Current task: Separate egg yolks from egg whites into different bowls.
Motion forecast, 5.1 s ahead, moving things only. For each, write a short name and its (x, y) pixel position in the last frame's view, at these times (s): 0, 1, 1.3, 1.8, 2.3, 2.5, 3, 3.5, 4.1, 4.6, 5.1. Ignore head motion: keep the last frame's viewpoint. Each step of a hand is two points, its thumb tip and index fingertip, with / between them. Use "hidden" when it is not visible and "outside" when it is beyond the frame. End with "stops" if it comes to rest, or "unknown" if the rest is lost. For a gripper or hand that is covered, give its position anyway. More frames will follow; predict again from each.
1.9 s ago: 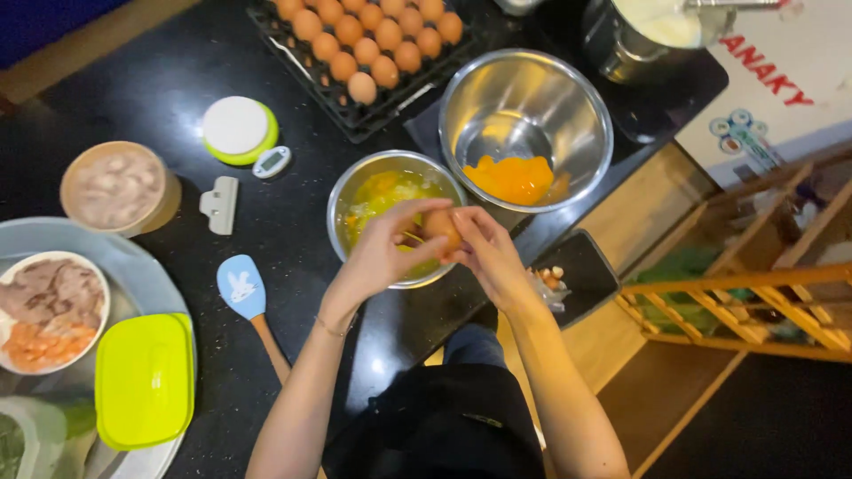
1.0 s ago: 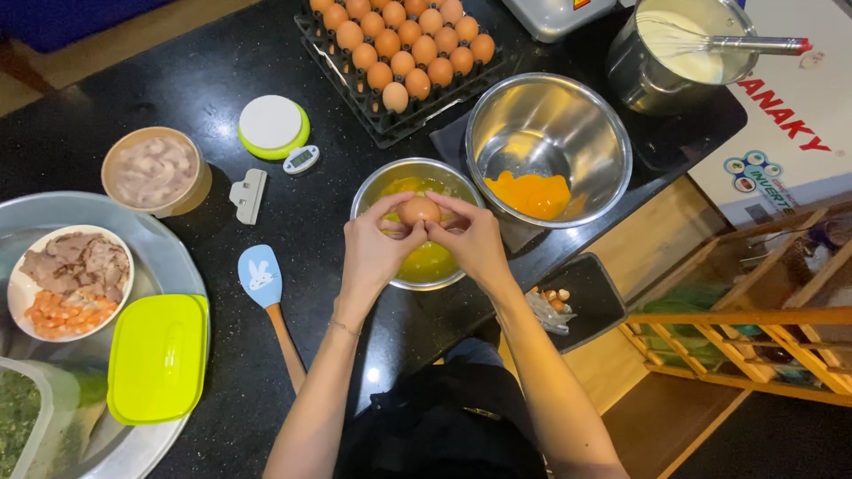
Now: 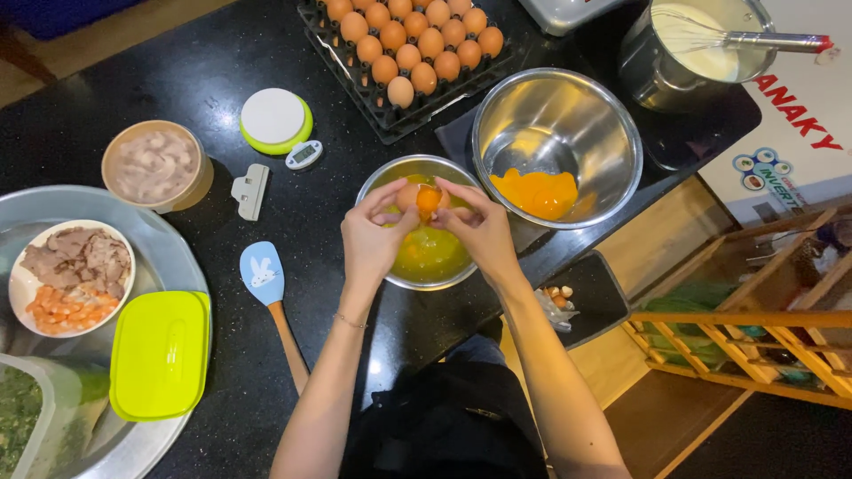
brown egg: (421, 200) (408, 184) (411, 187) (412, 190) (410, 187) (408, 188) (413, 189) (412, 193) (400, 186) (585, 147) (704, 241)
left hand: (415, 213)/(403, 181) (395, 195)/(371, 157) (405, 205)/(380, 166) (409, 211)/(385, 176) (398, 205)/(374, 167) (404, 206)/(380, 167) (412, 208)/(388, 164) (391, 215)/(368, 182) (399, 199)/(387, 182) (573, 165)/(555, 143) (626, 135)/(605, 108)
right hand: (440, 215)/(439, 182) (438, 212)/(444, 175) (437, 210)/(443, 170) (436, 209)/(433, 166) (440, 213)/(442, 172) (431, 211)/(434, 172) (437, 213)/(442, 174) (446, 208)/(453, 167) (549, 178)/(553, 156) (600, 157)/(607, 128) (738, 241)/(711, 232)

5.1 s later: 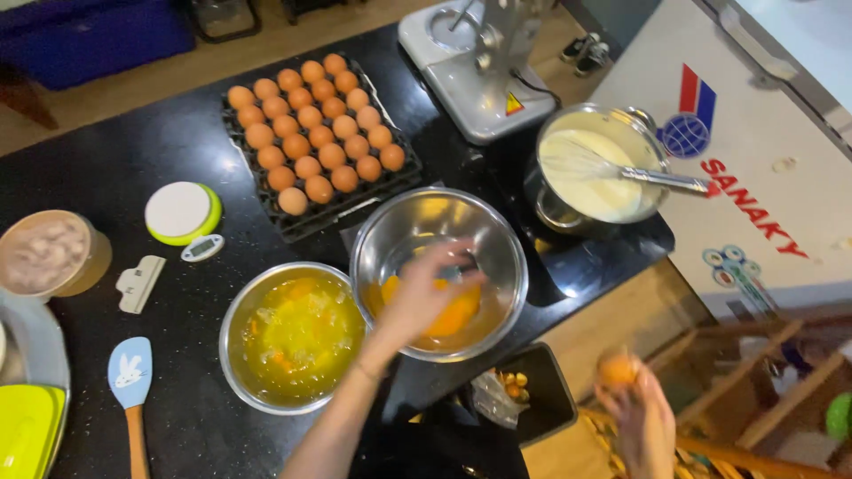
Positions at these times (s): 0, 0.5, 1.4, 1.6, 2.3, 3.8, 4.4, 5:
pale brown egg: (293, 201) (293, 201) (303, 194) (306, 193) (290, 260) (273, 342) (271, 327) (280, 322)
left hand: (480, 279)/(471, 244) (339, 192)/(325, 177) (322, 194)/(282, 192) (327, 192)/(286, 189) (294, 269)/(277, 249) (265, 366)/(279, 324) (266, 339)/(271, 306) (276, 332)/(280, 300)
right hand: (645, 379)/(628, 358) (507, 230)/(509, 217) (355, 258)/(352, 245) (348, 316)/(344, 303) outside (294, 350)/(302, 329) (280, 339)/(297, 309) (290, 332)/(305, 304)

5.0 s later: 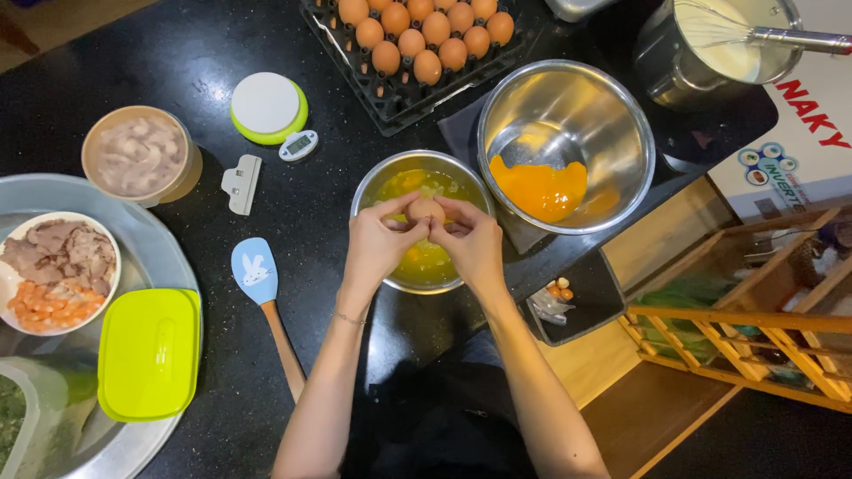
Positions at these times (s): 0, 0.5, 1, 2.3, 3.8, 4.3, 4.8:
pale brown egg: (425, 213) (422, 215) (424, 214) (422, 193) stops
left hand: (425, 222)/(418, 192) (427, 225)/(419, 196) (426, 226)/(418, 198) (410, 208)/(398, 172) (427, 217)/(398, 179) (417, 214)/(390, 175) (411, 210)/(384, 171)
right hand: (431, 224)/(438, 198) (433, 226)/(433, 198) (439, 228)/(436, 200) (445, 216)/(450, 185) (450, 209)/(452, 171) (461, 217)/(462, 185) (464, 225)/(465, 191)

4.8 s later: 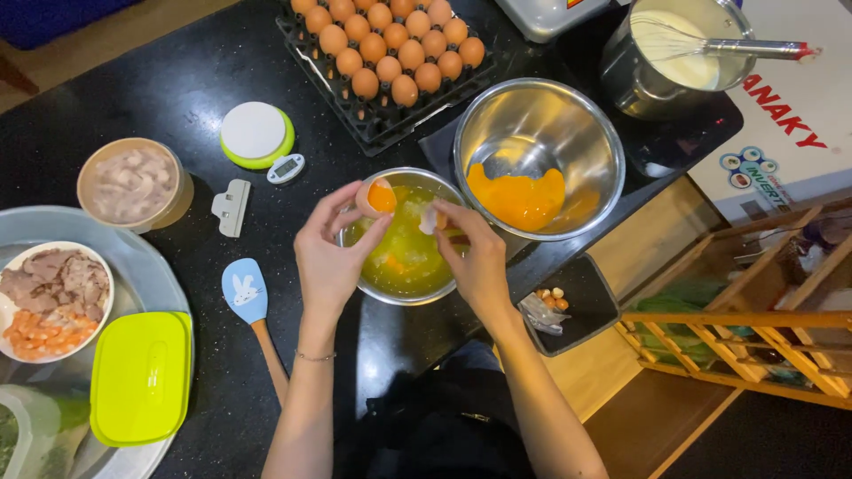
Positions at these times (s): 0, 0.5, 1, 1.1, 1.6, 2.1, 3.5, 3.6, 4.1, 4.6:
pale brown egg: (399, 205) (412, 209) (409, 202) (404, 203) (401, 211) (508, 184) hidden hidden hidden hidden
brown egg: (365, 84) (365, 84) (365, 84) (365, 84) (365, 84) (365, 84) (453, 132) (504, 193) (540, 286) (546, 277)
left hand: (387, 220)/(360, 184) (410, 230)/(384, 195) (403, 223)/(376, 184) (391, 228)/(363, 189) (371, 242)/(344, 214) (474, 200)/(458, 178) (453, 151)/(439, 123) (500, 221)/(493, 179) (500, 338)/(497, 256) (277, 314)/(272, 292)
right hand: (440, 234)/(439, 201) (436, 225)/(436, 194) (439, 220)/(444, 187) (441, 218)/(447, 183) (457, 214)/(467, 182) (550, 188)/(558, 168) (587, 213)/(552, 209) (551, 215)/(509, 211) (550, 288)/(525, 266) (528, 283)/(554, 272)

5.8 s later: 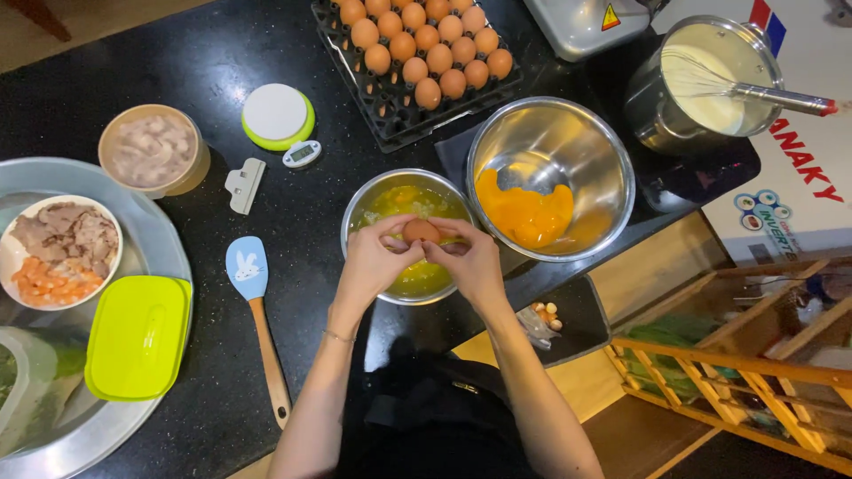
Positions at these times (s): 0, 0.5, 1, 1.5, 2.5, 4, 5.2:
brown egg: (421, 233) (422, 229) (427, 212) (416, 208) (406, 206) (393, 209) (391, 208)
left hand: (421, 247)/(416, 218) (414, 240)/(408, 212) (393, 219)/(403, 209) (408, 227)/(391, 191) (374, 232)/(369, 196) (395, 231)/(361, 199) (365, 235)/(334, 204)
right hand: (426, 247)/(431, 218) (436, 240)/(437, 212) (454, 230)/(463, 198) (431, 231)/(442, 199) (438, 221)/(449, 191) (427, 221)/(430, 190) (441, 218)/(451, 184)

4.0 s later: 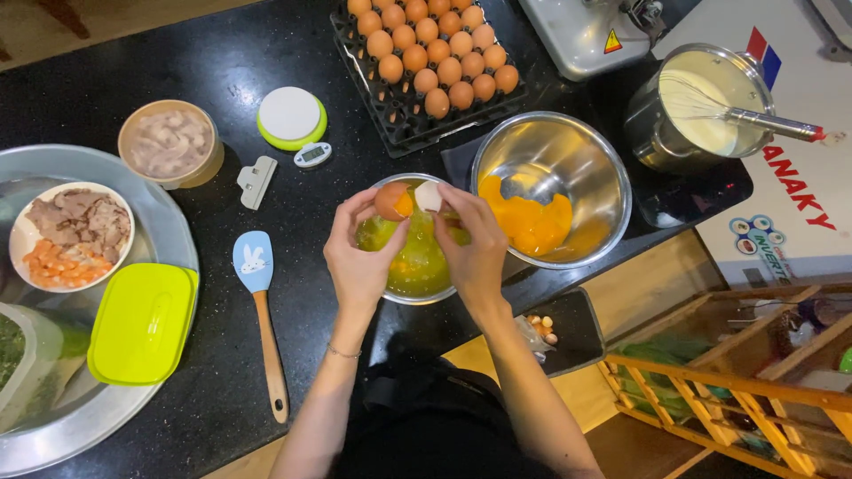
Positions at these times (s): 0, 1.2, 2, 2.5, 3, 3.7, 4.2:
brown egg: (409, 200) (405, 200) (396, 226) (411, 221) (643, 293) hidden hidden
brown egg: (390, 68) (390, 68) (390, 68) (390, 68) (390, 68) (455, 149) (543, 306)
left hand: (407, 224)/(376, 192) (377, 228)/(349, 196) (404, 243)/(384, 213) (418, 239)/(388, 213) (400, 111)/(383, 102) (455, 173)/(438, 134) (478, 307)/(467, 256)
right hand: (438, 216)/(443, 186) (451, 214)/(463, 182) (553, 222)/(560, 210) (422, 235)/(428, 208) (666, 301)/(661, 280) (556, 254)/(529, 242) (524, 309)/(544, 296)

